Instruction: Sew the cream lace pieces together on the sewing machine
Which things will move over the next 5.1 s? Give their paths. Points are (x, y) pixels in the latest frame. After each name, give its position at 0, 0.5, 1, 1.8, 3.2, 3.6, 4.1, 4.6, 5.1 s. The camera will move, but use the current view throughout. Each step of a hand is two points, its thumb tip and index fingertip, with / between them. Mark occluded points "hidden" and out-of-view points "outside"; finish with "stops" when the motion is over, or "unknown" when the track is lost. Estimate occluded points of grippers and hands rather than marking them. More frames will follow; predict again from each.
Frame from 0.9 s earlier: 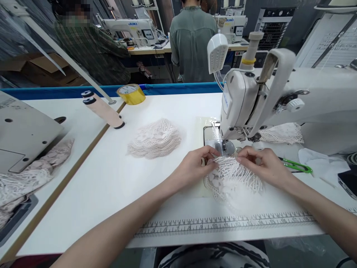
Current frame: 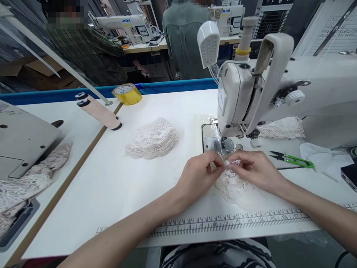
cream lace piece: (235, 186) (236, 186) (238, 187) (247, 199) (234, 160) (234, 161) (234, 160) (236, 159) (233, 156)
left hand: (224, 167)/(222, 169) (218, 167)/(220, 173) (222, 168)/(223, 168) (229, 184)/(231, 188) (227, 170)/(229, 157) (226, 169)/(229, 157) (227, 169)/(229, 157) (227, 169)/(229, 156) (222, 162)/(229, 154)
right hand: (229, 166)/(227, 168) (233, 169)/(230, 166) (236, 166)/(228, 164) (236, 177)/(237, 185) (233, 152)/(227, 143) (233, 152)/(227, 142) (234, 150)/(227, 140) (242, 148)/(230, 142) (234, 162)/(232, 154)

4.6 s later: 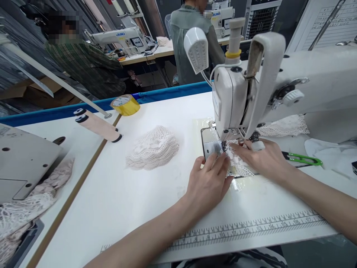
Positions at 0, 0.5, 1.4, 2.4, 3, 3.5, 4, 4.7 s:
cream lace piece: (239, 162) (236, 159) (234, 152) (231, 151) (231, 152) (229, 151) (228, 152) (240, 160)
left hand: (231, 173)/(231, 160) (224, 167)/(231, 157) (226, 161)/(229, 162) (223, 165)/(227, 160) (223, 163)/(225, 157) (223, 160)/(224, 154) (223, 159)/(223, 151) (232, 173)/(226, 167)
right hand: (244, 149)/(232, 145) (238, 166)/(234, 157) (237, 161)/(232, 162) (237, 158)/(230, 159) (235, 163)/(228, 159) (234, 161)/(229, 153) (233, 160)/(229, 148) (253, 145)/(238, 146)

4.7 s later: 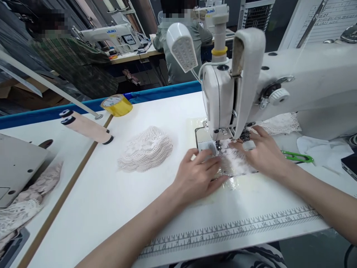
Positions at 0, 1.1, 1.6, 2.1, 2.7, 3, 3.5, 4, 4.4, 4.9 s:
cream lace piece: (234, 159) (208, 149) (207, 149) (208, 149) (217, 155) (217, 157) (207, 152) (207, 151) (205, 148) (204, 148)
left hand: (226, 174)/(220, 167) (222, 173)/(224, 161) (223, 173)/(225, 162) (216, 167)/(220, 167) (222, 156)/(221, 150) (217, 155)/(220, 156) (217, 170)/(223, 162) (217, 167)/(223, 160) (216, 163)/(221, 155) (216, 167)/(222, 160)
right hand: (246, 144)/(232, 145) (238, 161)/(227, 164) (238, 160)/(228, 164) (231, 160)/(222, 159) (227, 148)/(226, 150) (227, 154)/(225, 155) (228, 167)/(225, 165) (228, 166)/(225, 164) (226, 164)/(223, 158) (228, 164)/(226, 162)

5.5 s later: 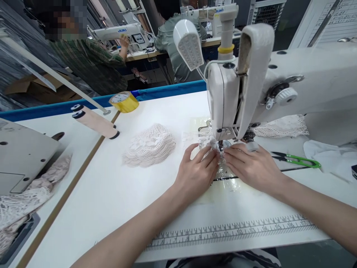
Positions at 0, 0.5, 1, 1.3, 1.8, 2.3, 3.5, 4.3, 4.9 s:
cream lace piece: (205, 144) (204, 143) (202, 138) (196, 142) (200, 174) (162, 220) (145, 143) stops
left hand: (217, 163)/(221, 157) (218, 164)/(222, 158) (213, 157)/(216, 148) (198, 154)/(200, 161) (194, 167)/(195, 174) (152, 201)/(160, 204) (129, 133)/(126, 125) (216, 181)/(224, 170) (213, 174)/(223, 167)
right hand: (229, 160)/(224, 154) (227, 160)/(224, 153) (230, 159)/(225, 151) (232, 166)/(220, 155) (222, 164)/(197, 153) (169, 213)/(187, 222) (173, 143)/(170, 138) (273, 129)/(270, 126) (261, 128)/(266, 129)

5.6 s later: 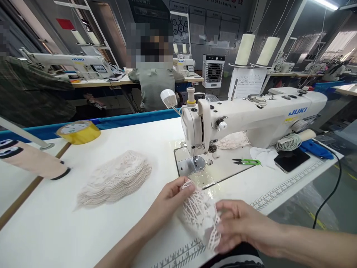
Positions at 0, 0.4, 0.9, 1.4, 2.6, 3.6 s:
cream lace piece: (201, 214) (192, 238) (191, 217) (192, 209) (195, 211) (209, 199)
left hand: (197, 186)/(195, 195) (203, 210)/(201, 197) (200, 197)/(194, 183) (192, 185)/(185, 186) (189, 193)/(195, 185) (201, 192)/(205, 184)
right hand: (216, 229)/(211, 218) (207, 207)/(197, 178) (196, 201)/(199, 197) (201, 188)/(201, 189) (209, 194)/(200, 204) (203, 172)/(204, 176)

